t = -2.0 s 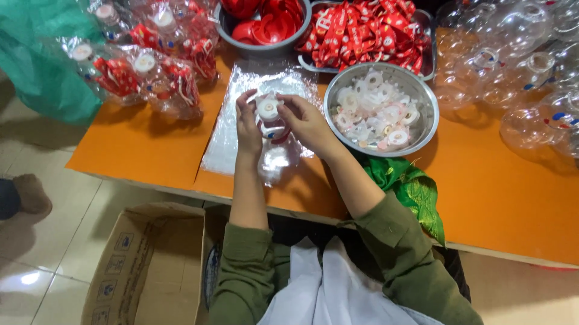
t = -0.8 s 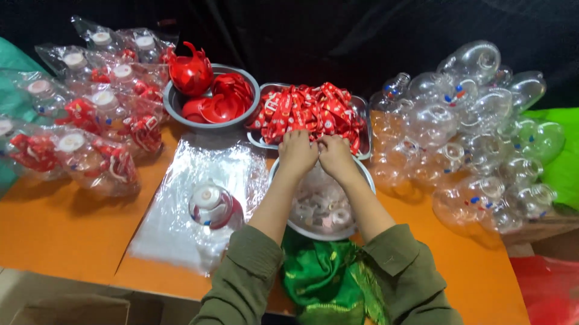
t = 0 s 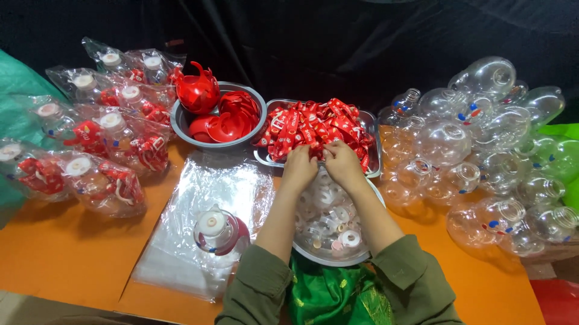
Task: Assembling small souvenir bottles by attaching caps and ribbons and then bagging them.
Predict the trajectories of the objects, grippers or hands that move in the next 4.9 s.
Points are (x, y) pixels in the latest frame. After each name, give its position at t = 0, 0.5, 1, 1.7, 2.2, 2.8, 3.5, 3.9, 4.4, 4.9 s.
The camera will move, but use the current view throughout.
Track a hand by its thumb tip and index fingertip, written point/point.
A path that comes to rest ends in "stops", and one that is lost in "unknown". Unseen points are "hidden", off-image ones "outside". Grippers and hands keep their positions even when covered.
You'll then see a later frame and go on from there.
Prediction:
red printed lanyard with white ring: (317, 150) (323, 162) (288, 209) (281, 264) (278, 262) (283, 263) (275, 258) (287, 269) (311, 279) (271, 292)
red printed lanyard: hidden hidden (251, 188) (252, 187) (253, 177) (273, 149) hidden hidden hidden hidden
left hand: (315, 158)/(309, 147) (312, 169)/(296, 133) (278, 175)/(297, 178) (284, 261)/(289, 244) (283, 259)/(287, 250) (283, 261)/(290, 257) (280, 262)/(277, 253) (276, 272)/(285, 266) (259, 277)/(267, 274) (239, 247)/(253, 236)
right hand: (325, 151)/(323, 146) (370, 174)/(353, 160) (346, 239)/(328, 221) (272, 220)/(273, 218) (269, 194)/(269, 192) (299, 186)/(296, 190) (291, 290)/(289, 275) (298, 285)/(299, 265) (317, 282)/(317, 278) outside/(283, 320)

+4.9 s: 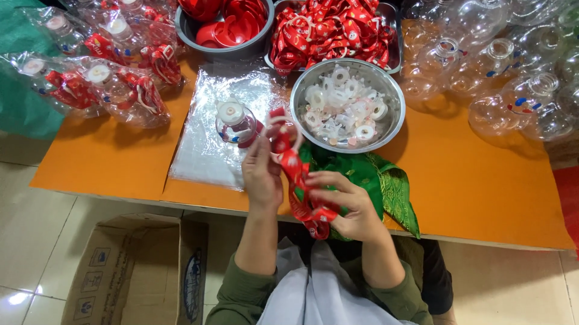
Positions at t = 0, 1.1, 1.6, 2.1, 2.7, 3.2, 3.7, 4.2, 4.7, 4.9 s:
red printed lanyard with white ring: (296, 176) (302, 173) (320, 166) (320, 164) (326, 172) (325, 169) (307, 184) (317, 189) (327, 178) (334, 165)
left hand: (263, 140)/(275, 131) (283, 148)/(295, 137) (321, 167)/(324, 152) (318, 166)/(328, 173) (329, 172)/(333, 188) (335, 178)/(335, 175) (307, 155)/(310, 150) (320, 166)/(326, 164) (328, 175)/(334, 179) (330, 180)/(335, 180)
right hand: (308, 213)/(308, 196) (327, 169)/(329, 145) (338, 130)/(340, 130) (343, 127)/(340, 125) (337, 124)/(340, 107) (336, 119)/(352, 93) (318, 181)/(323, 142) (326, 180)/(329, 153) (338, 133)/(342, 136) (347, 102)/(350, 109)

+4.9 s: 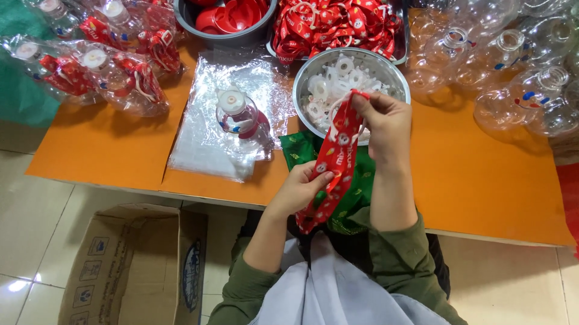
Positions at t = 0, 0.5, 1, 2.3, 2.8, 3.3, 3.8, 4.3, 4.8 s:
red printed lanyard with white ring: (337, 158) (337, 154) (329, 162) (309, 178) (307, 178) (332, 158) (330, 156) (320, 163) (320, 173)
left hand: (333, 173)/(339, 173) (329, 195)/(323, 201) (333, 173)/(320, 132) (299, 146)/(305, 130) (304, 149)/(317, 127) (331, 170)/(335, 158) (333, 167)/(336, 162) (315, 156)/(325, 164) (315, 160)/(324, 160)
right hand: (353, 94)/(355, 101) (366, 80)/(366, 89) (346, 110)/(349, 116) (323, 181)/(303, 164) (311, 172)/(305, 166) (339, 143)/(340, 145) (336, 139)/(340, 136) (318, 154)/(320, 151) (317, 153)/(319, 144)

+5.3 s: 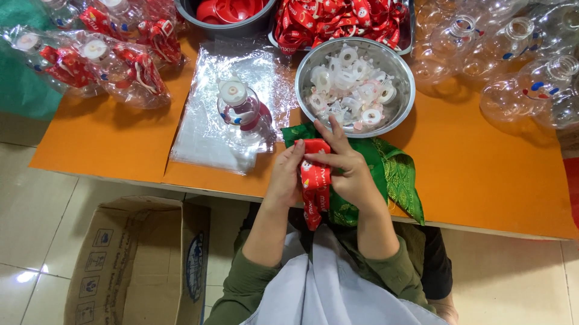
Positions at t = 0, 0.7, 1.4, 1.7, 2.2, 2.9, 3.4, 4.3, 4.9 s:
red printed lanyard with white ring: (315, 173) (320, 175) (347, 123) (363, 109) (381, 107) (328, 150) (325, 147) (283, 124) (277, 125)
left hand: (302, 142)/(315, 145) (315, 153)/(330, 135) (320, 161)/(321, 158) (321, 159)/(311, 137) (297, 152)/(298, 147) (331, 147)/(339, 122) (327, 136)/(341, 124) (254, 108)/(266, 91) (248, 110)/(258, 92)
right hand: (318, 158)/(303, 155) (320, 173)/(316, 164) (359, 103)/(363, 97) (382, 96)/(387, 88) (402, 96)/(406, 86) (326, 147)/(329, 139) (326, 143)/(324, 131) (326, 157)/(333, 131) (350, 143)/(349, 135)

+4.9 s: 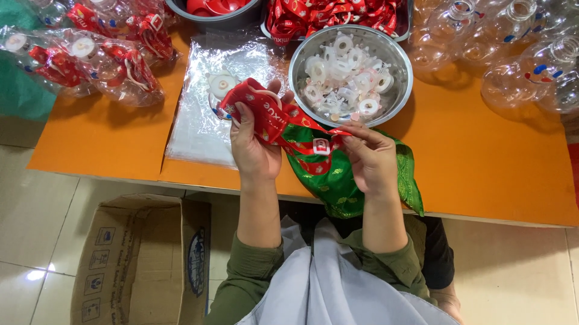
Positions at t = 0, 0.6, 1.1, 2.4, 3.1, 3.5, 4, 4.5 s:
red printed lanyard with white ring: (271, 119) (274, 122) (274, 122) (316, 147) (323, 146) (328, 137) (309, 148) (295, 144)
left hand: (240, 106)/(251, 86) (242, 105)/(253, 88) (241, 107)/(253, 90) (321, 129)/(314, 100) (316, 129)/(315, 100) (327, 141)/(338, 143) (289, 114)/(311, 113) (283, 123)/(293, 120)
right hand: (348, 136)/(347, 128) (346, 146)/(347, 164) (340, 168)/(347, 159) (322, 129)/(321, 110) (323, 135)/(322, 121) (334, 117)/(341, 102) (319, 155)/(304, 153) (326, 198)/(331, 158)

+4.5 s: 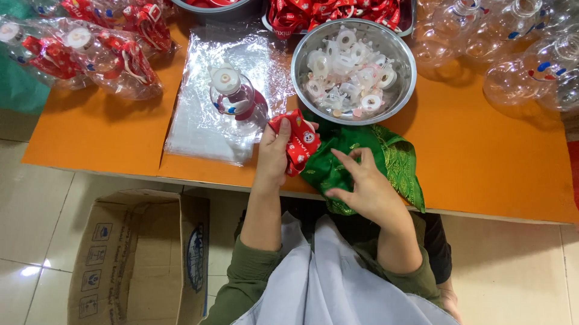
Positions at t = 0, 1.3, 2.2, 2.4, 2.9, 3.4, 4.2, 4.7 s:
clear bottle with white cap and red base: (233, 93) (233, 93) (233, 93) (233, 93) (233, 93) (268, 119) (293, 125) (293, 125)
red printed lanyard with white ring: (297, 140) (318, 150) (330, 144) (333, 148) (333, 149) (333, 150) (330, 154) (327, 149)
green cloth with gold pattern: (366, 161) (419, 114) (425, 121) stops
left hand: (285, 118)/(295, 116) (317, 129)/(319, 132) (330, 139)/(320, 129) (315, 140)/(313, 128) (265, 112)/(201, 93) (303, 136)/(253, 119) (252, 112)/(234, 103) (225, 114)/(219, 104)
right hand: (328, 195)/(332, 155) (364, 145)/(385, 133) (331, 149)/(333, 151) (334, 146)/(342, 144) (339, 149)/(353, 130) (335, 149)/(342, 133) (322, 141)/(326, 127) (323, 130)/(325, 119)

